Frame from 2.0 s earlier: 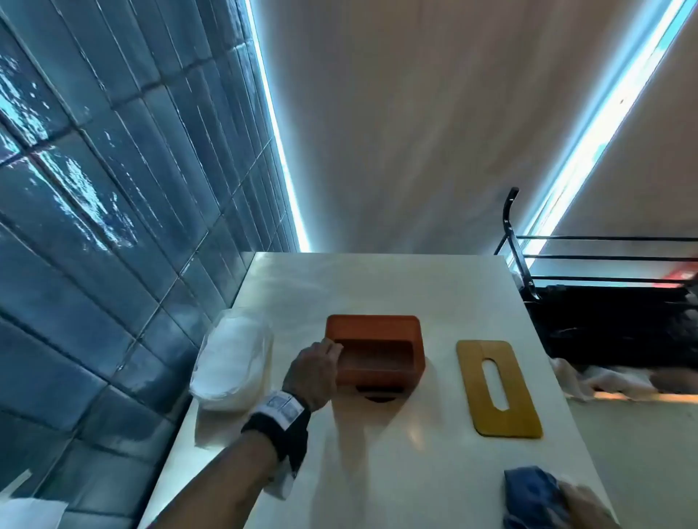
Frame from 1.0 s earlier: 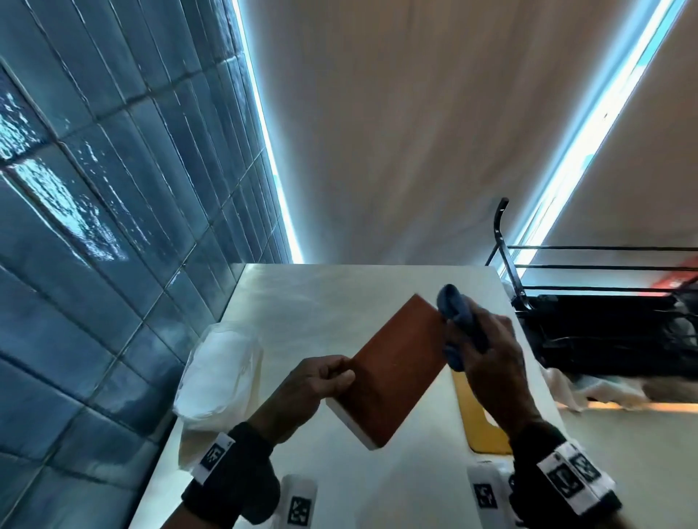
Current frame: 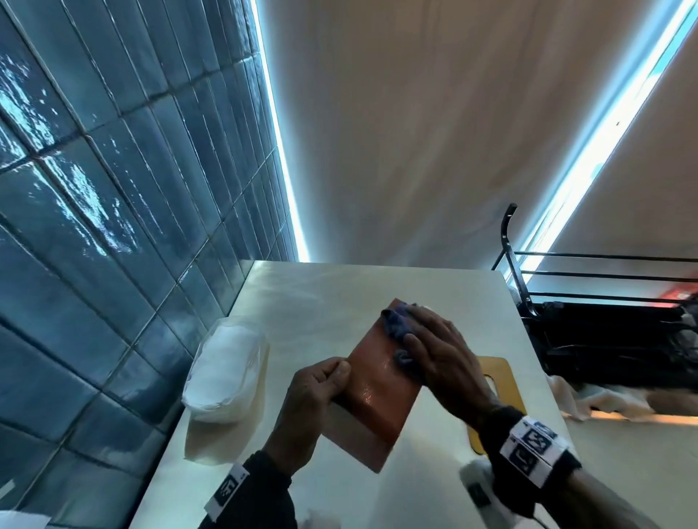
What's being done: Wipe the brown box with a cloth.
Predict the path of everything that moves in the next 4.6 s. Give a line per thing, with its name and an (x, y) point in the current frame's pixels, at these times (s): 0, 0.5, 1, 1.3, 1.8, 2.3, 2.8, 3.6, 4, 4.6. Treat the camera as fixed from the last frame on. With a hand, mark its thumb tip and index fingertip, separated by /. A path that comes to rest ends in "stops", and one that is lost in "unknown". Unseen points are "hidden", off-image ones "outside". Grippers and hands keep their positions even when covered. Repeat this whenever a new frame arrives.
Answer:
brown box: (376, 387) (389, 328) (372, 383) (381, 359) (370, 360) (383, 388) (377, 357) (360, 372) (352, 372) (357, 375)
blue cloth: (400, 333) (358, 365) (376, 315) (356, 369) (383, 310) (423, 294) (475, 312) (396, 306) (374, 317) (371, 299)
left hand: (348, 364)/(363, 374) (337, 364)/(353, 357) (340, 376)/(356, 367) (338, 378)/(351, 368) (339, 371)/(347, 370) (364, 429)/(379, 384) (367, 392)/(377, 380) (370, 390)/(376, 369) (369, 383)/(378, 354) (369, 385)/(377, 367)
right hand: (409, 333)/(396, 312) (357, 396)/(344, 363) (389, 334)/(376, 305) (370, 394)/(354, 363) (390, 328)/(382, 303) (448, 286)/(423, 279) (516, 286)/(473, 271) (398, 316)/(385, 294) (382, 334)/(365, 308) (374, 310)/(362, 278)

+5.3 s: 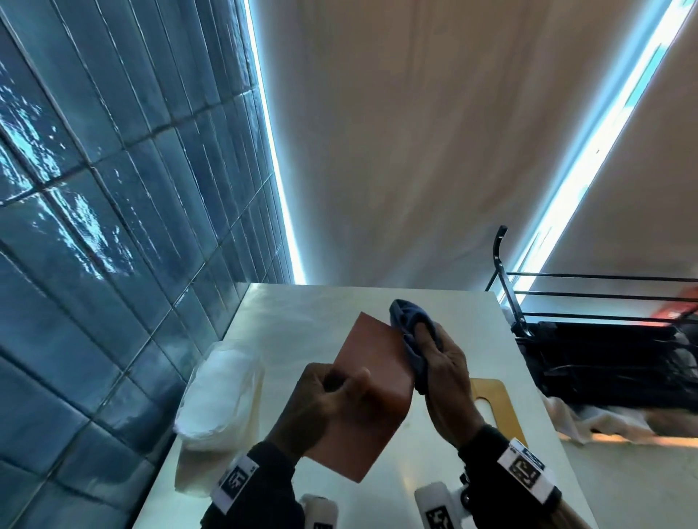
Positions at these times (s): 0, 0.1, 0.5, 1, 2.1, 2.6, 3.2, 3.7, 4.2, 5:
brown box: (365, 393) (374, 390) (361, 387) (387, 377) (363, 372) (366, 391) (374, 373) (369, 390) (371, 405) (355, 392)
blue cloth: (412, 336) (415, 330) (442, 348) (447, 292) (376, 334) (387, 318) (326, 369) (411, 321) (427, 319) (366, 348)
left hand: (376, 375)/(373, 394) (377, 377)/(382, 377) (358, 428)/(374, 398) (366, 438)/(368, 433) (368, 414)/(368, 404) (364, 437)/(369, 417) (353, 402)/(355, 359) (373, 440)/(370, 411) (375, 434)/(382, 376) (383, 384)/(388, 368)
right hand: (417, 325)/(402, 312) (423, 321)/(408, 307) (474, 318)/(433, 315) (438, 300)/(434, 278) (397, 353)/(374, 336) (411, 344)/(373, 324) (345, 385)/(315, 371) (415, 323)/(398, 311) (432, 323)/(423, 299) (375, 366)/(356, 342)

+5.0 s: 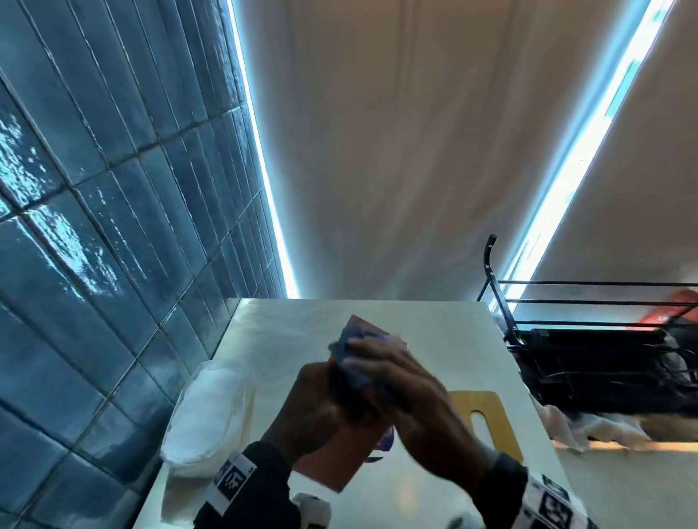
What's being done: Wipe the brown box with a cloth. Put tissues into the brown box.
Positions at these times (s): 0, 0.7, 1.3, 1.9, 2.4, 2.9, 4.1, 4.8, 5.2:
brown box: (347, 414) (332, 415) (338, 413) (342, 402) (348, 401) (350, 401) stops
blue cloth: (358, 369) (344, 377) (373, 353) (371, 379) outside hidden hidden hidden hidden
left hand: (375, 405)/(380, 389) (360, 401)/(362, 380) (357, 415)/(364, 396) (373, 393)/(373, 374) (387, 437)/(397, 430) (383, 430)/(378, 405) (182, 431)/(199, 410) (191, 434)/(204, 429) (183, 429)/(202, 417)
right hand: (367, 387)/(347, 363) (350, 382)/(333, 346) (370, 354)/(359, 330) (373, 433)/(360, 385) outside/(520, 499) (441, 481)/(444, 479) (240, 419)/(234, 417) (204, 423)/(219, 429) (208, 413)/(215, 421)

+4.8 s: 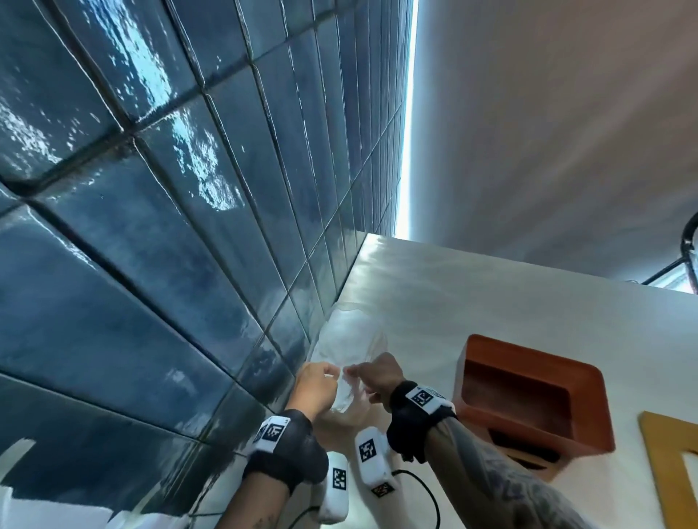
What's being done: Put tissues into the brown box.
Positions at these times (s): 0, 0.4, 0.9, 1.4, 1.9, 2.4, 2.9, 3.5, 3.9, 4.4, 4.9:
stack of white tissues: (347, 358) (352, 353) (350, 348) (425, 351) (547, 350) (552, 354) (551, 367) (529, 384) (527, 393) (520, 396) (523, 391)
left hand: (330, 378)/(341, 374) (324, 373)/(341, 363) (338, 344)/(332, 350) (398, 325)/(405, 324) (499, 319)/(504, 319) (513, 336)/(505, 330) (504, 347)/(493, 341) (491, 376)/(478, 348) (487, 387)/(475, 362) (488, 392)/(479, 377) (493, 390)/(485, 380)
right hand: (344, 371)/(355, 378) (349, 362)/(351, 369) (341, 363)/(340, 361) (474, 352)/(448, 355) (597, 352)/(571, 342) (612, 344)/(576, 341) (596, 358)/(589, 354) (558, 391)/(574, 387) (557, 380)/(576, 357) (550, 409)/(553, 419) (553, 405)/(549, 394)

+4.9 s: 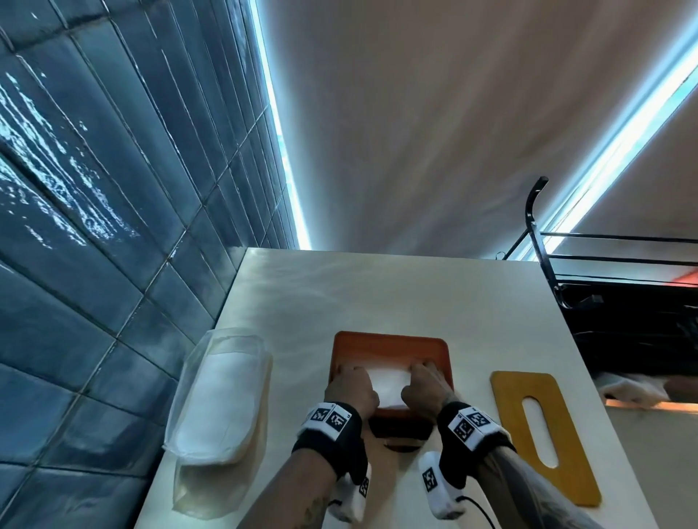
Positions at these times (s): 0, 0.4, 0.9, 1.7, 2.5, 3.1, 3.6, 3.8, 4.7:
stack of white tissues: (219, 401) (219, 401) (219, 401) (216, 389) (305, 369) (396, 355) (394, 365) (391, 371) (391, 382)
left hand: (363, 391)/(359, 381) (228, 401)/(217, 390) (223, 402)/(195, 398) (227, 375)/(230, 394) (264, 364)/(268, 348) (358, 344)/(360, 350) (357, 358)/(346, 350) (357, 365)/(351, 341) (367, 391)/(359, 359)
right hand: (414, 392)/(415, 380) (323, 382)/(312, 374) (251, 435)/(243, 428) (217, 388)/(215, 393) (338, 376)/(330, 365) (449, 330)/(425, 331) (425, 358)/(444, 346) (419, 372)/(432, 349) (414, 391)/(413, 369)

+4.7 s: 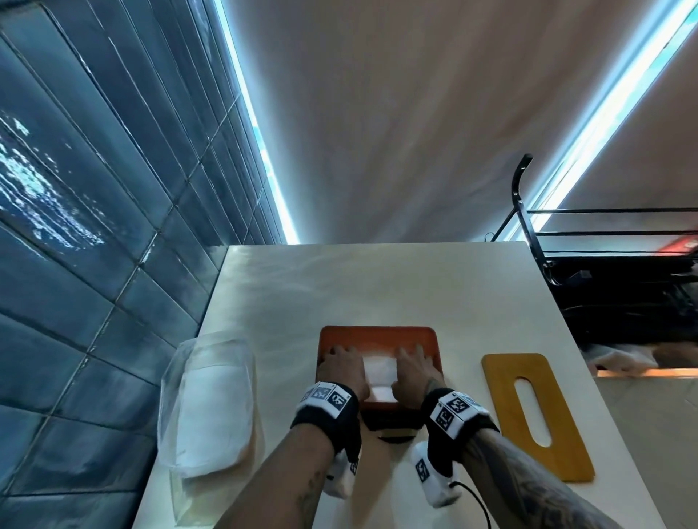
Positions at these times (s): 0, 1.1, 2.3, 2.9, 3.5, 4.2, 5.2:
stack of white tissues: (212, 414) (212, 414) (207, 397) (204, 400) (221, 391) (380, 337) (377, 365)
left hand: (356, 386)/(347, 354) (233, 430)/(175, 413) (215, 394)/(206, 406) (222, 392)/(226, 405) (213, 372)/(221, 376) (331, 335)/(329, 326) (353, 359)/(327, 334)
right hand: (404, 382)/(402, 360) (247, 433)/(246, 423) (255, 411)/(257, 431) (216, 382)/(223, 398) (245, 413)/(246, 395) (410, 336)/(400, 326) (402, 349)/(421, 337)

